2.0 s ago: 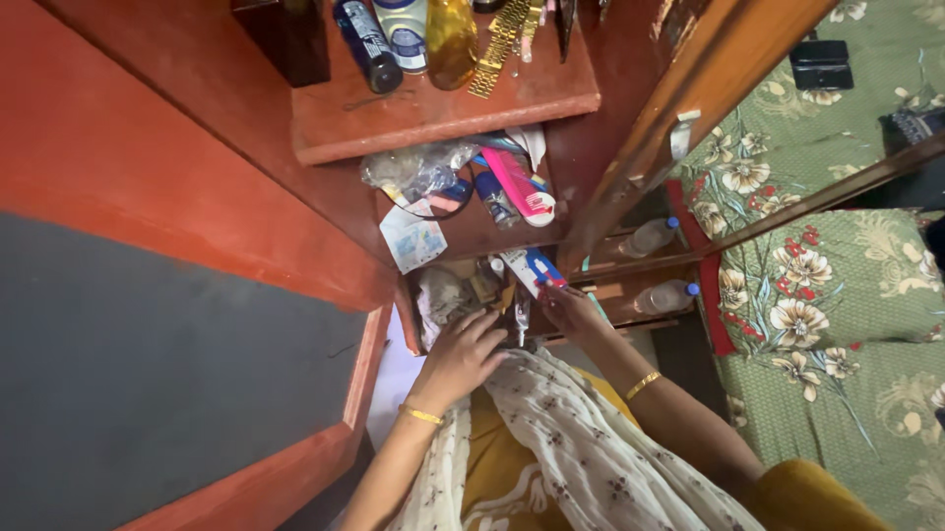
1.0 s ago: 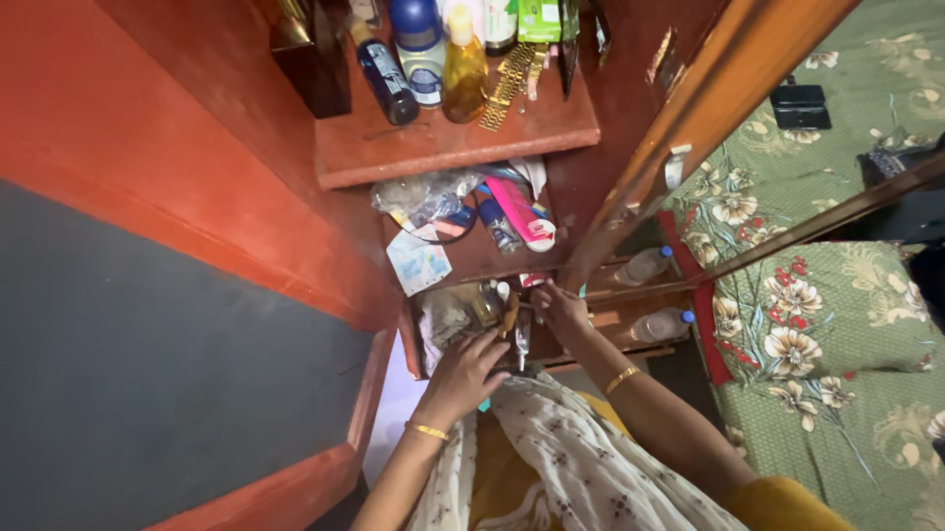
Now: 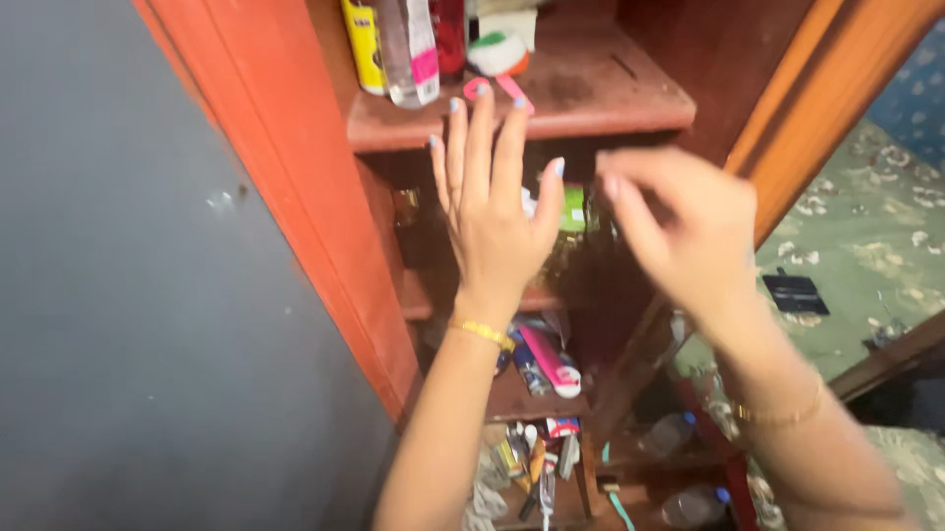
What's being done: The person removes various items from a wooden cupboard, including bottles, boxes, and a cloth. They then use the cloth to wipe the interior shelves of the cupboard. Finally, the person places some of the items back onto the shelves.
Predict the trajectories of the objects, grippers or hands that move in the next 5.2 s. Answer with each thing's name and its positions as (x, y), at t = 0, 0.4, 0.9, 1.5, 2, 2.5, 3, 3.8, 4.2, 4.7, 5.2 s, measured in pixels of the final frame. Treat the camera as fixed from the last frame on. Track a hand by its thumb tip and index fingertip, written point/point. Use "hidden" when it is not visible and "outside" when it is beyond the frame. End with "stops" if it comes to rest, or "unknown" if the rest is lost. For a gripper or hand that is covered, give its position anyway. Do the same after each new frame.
small round white jar with green lid: (498, 53) (481, 67) (493, 70) (513, 27) (565, 359) (501, 386) (491, 398) (495, 391) stops
thin pink plastic stick: (511, 93) (511, 93) (502, 110) (525, 280) (537, 363) hidden hidden (526, 390) stops
beige cloth: (489, 484) (489, 484) (489, 484) (489, 484) (489, 484) (489, 484) (489, 484) (502, 490) (495, 476) (439, 411) (492, 251)
left hand: (551, 177)/(522, 122) (531, 166)/(503, 118) (524, 167)/(501, 122) (520, 168)/(497, 112) (506, 303)/(482, 266) (490, 441)/(480, 413) (492, 452)/(483, 427) (490, 480)/(478, 467) (500, 520)/(482, 505) (469, 447)/(422, 443) (504, 255)/(465, 238)
right hand: (611, 189)/(609, 170) (489, 73)/(494, 26) (476, 100)/(508, 61) (517, 72)/(530, 24) (561, 378)/(569, 361) (515, 386)/(508, 375) (503, 419)/(495, 397) (543, 520)/(519, 472) (540, 504)/(531, 487) (500, 484)/(493, 470) (591, 210)/(597, 205)

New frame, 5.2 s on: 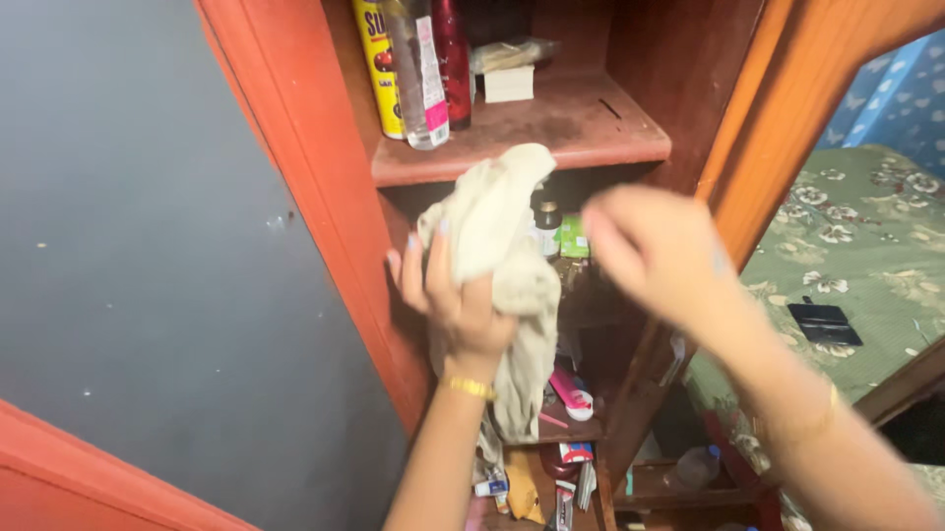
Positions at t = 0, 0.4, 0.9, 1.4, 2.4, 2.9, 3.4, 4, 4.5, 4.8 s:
beige cloth: (505, 273) (497, 270) (489, 261) (494, 264) (490, 287) (476, 283) (497, 429) (486, 431) stops
clear bottle with pink cap: (418, 71) (418, 71) (418, 71) (418, 71) (427, 50) (573, 85) (574, 297) (424, 274) stops
red bottle: (453, 62) (453, 62) (453, 62) (453, 62) (462, 32) (631, 65) (610, 298) (451, 267) (442, 262) (446, 261)
left hand: (519, 281)/(484, 265) (475, 212)/(471, 190) (475, 206)/(472, 188) (478, 206)/(473, 186) (474, 218)/(471, 185) (469, 225)/(453, 207) (511, 419)/(477, 410) (474, 393)/(458, 366) (471, 379)/(455, 362) (468, 382)/(457, 361)
right hand: (598, 241)/(604, 237) (604, 114)/(603, 107) (603, 174)/(613, 160) (584, 298)/(579, 291) (425, 97)/outside (550, 113)/(630, 49) (549, 319)/(613, 269) (419, 300)/(468, 241) (416, 292)/(470, 239) (422, 290)/(476, 240)

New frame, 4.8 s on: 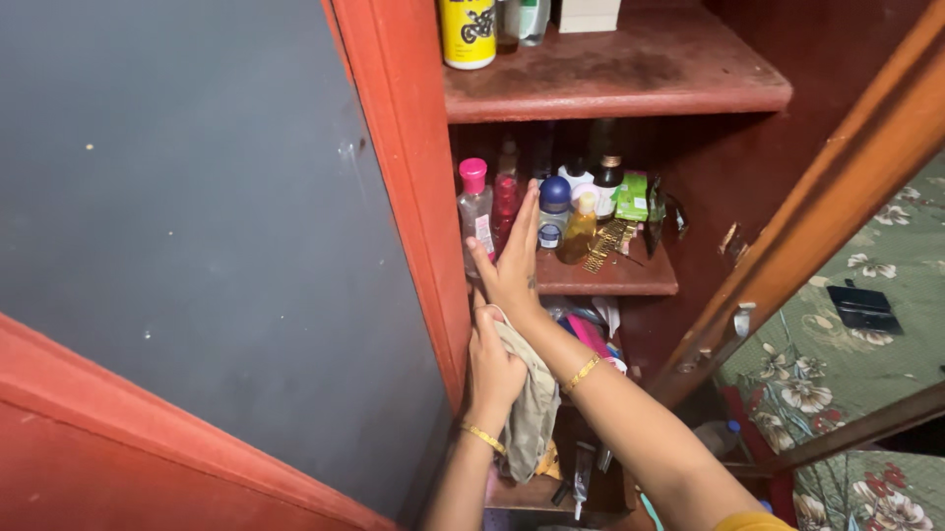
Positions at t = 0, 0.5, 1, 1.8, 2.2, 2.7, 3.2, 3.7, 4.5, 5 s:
beige cloth: (530, 398) (561, 342) (574, 238) (566, 233) (574, 242) (572, 245) (565, 244) (561, 250) (563, 241) (567, 332)
small white box: (589, 15) (589, 15) outside (707, 169) (629, 265) (625, 249) (638, 248) stops
plastic packet of cotton swabs: outside outside outside (783, 193) (637, 246) (632, 232) (643, 225) stops
dark brown book: hidden hidden outside outside outside outside outside outside (848, 198) (732, 240)
left hand: (508, 338)/(498, 316) (556, 308)/(522, 264) (565, 150)/(553, 102) (553, 155)/(550, 111) (558, 159)/(556, 120) (562, 159)/(557, 126) (558, 160)/(555, 120) (555, 156)/(552, 118) (555, 169)/(548, 134) (582, 323)/(528, 308)
right hand: (470, 239)/(534, 189) (602, 114)/(647, 63) (560, 26)/outside (706, 210)/(768, 172) (623, 276)/(657, 249) (607, 264)/(652, 228) (673, 140)/(731, 96) outside (828, 241)/(880, 228) (717, 304)/(735, 289)

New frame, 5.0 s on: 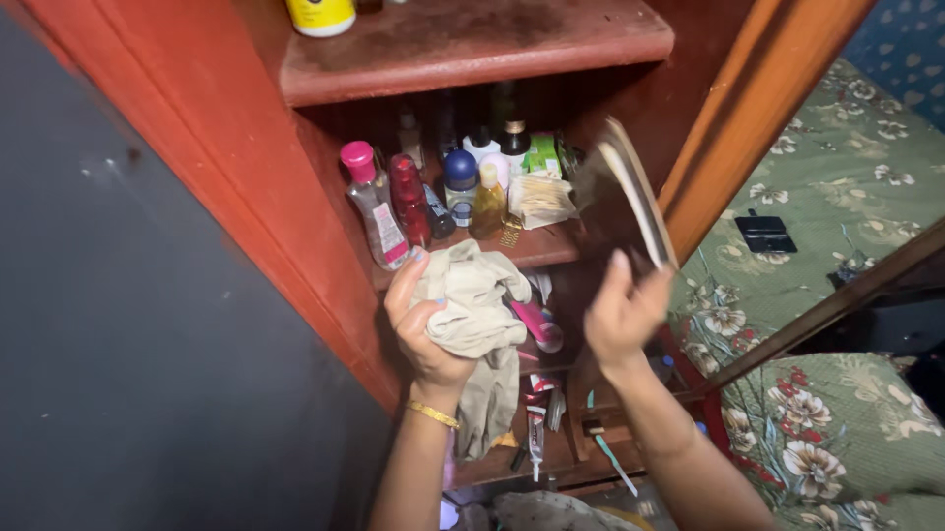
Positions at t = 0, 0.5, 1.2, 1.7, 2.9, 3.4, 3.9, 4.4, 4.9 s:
beige cloth: (480, 317) (467, 317) (483, 300) (512, 247) (488, 240) (489, 236) (478, 237) (466, 393) (460, 385)
dark brown book: (623, 199) (561, 114) (536, 145) stops
small clear bottle with green cap: outside outside outside outside outside outside outside (577, 254) (482, 230)
small bottle with yellow cap: outside outside outside outside outside outside (454, 108) (536, 242) (452, 227)
left hand: (495, 304)/(434, 300) (492, 311)/(430, 303) (507, 291)/(434, 265) (505, 146)/(427, 82) (458, 143)/(436, 104) (461, 150)/(437, 103) (450, 141)/(441, 103) (457, 364)/(413, 353) (452, 335)/(430, 311)
right hand: (624, 260)/(637, 243) (562, 143)/(569, 101) (522, 293)/(515, 241) outside outside outside outside (552, 245)/(563, 216) (449, 230)/(466, 205)

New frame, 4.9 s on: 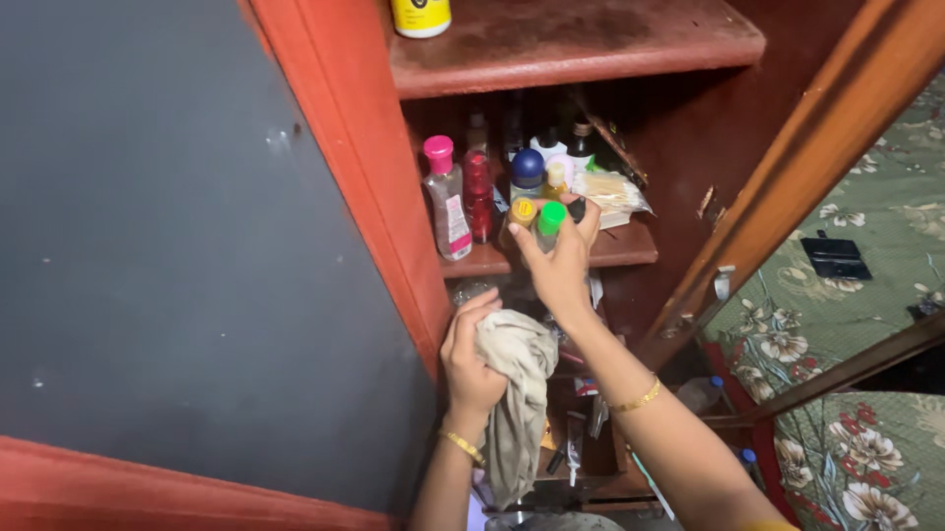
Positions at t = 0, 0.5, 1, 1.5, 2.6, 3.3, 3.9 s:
beige cloth: (517, 383) (524, 359) (518, 365) (521, 366) (488, 429) (493, 449) (508, 423)
small clear bottle with green cap: (549, 232) (528, 217) (526, 228) stops
small bottle with yellow cap: (520, 226) (499, 229) (491, 238) stops
light blue bottle with black cap: (576, 218) (561, 218) (547, 217) (552, 238) stops
yellow polish bottle: (421, 16) (421, 16) (421, 16) (421, 16) (673, 168) (501, 364) (468, 341)
left hand: (511, 333)/(492, 307) (520, 303)/(513, 281) (513, 306)/(508, 287) (507, 311)/(495, 294) (498, 402)/(461, 391) (505, 468)/(496, 449) (523, 430)/(507, 414)
right hand: (514, 229)/(534, 206) (503, 234)/(560, 188) (520, 241)/(556, 206) (522, 246)/(575, 202) (630, 226)/(652, 170) (494, 390)/(501, 360) (474, 354)/(475, 343)

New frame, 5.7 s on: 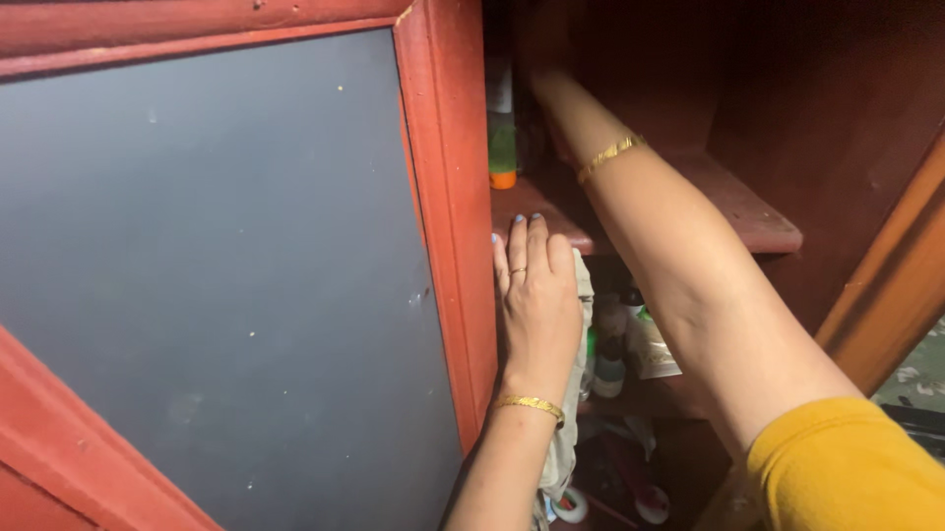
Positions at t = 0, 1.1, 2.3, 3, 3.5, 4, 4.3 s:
beige cloth: (573, 369) (569, 369) outside outside outside (576, 468) (574, 477)
green bottle with pale green cap: hidden (718, 54) (602, 460) (643, 473) stops
rounded clear bottle: hidden (618, 113) (581, 487) (594, 484) (594, 484) hidden hidden
left hand: (565, 257)/(560, 242) (560, 253)/(557, 235) outside/(548, 523) outside outside/(585, 529) (544, 369)/(557, 301) (545, 337)/(554, 252)
right hand: outside (682, 86)/(776, 54) (590, 461)/(608, 436) (641, 484)/(650, 461) (630, 478)/(643, 451) (497, 97)/(500, 99) (498, 109)/(517, 104)

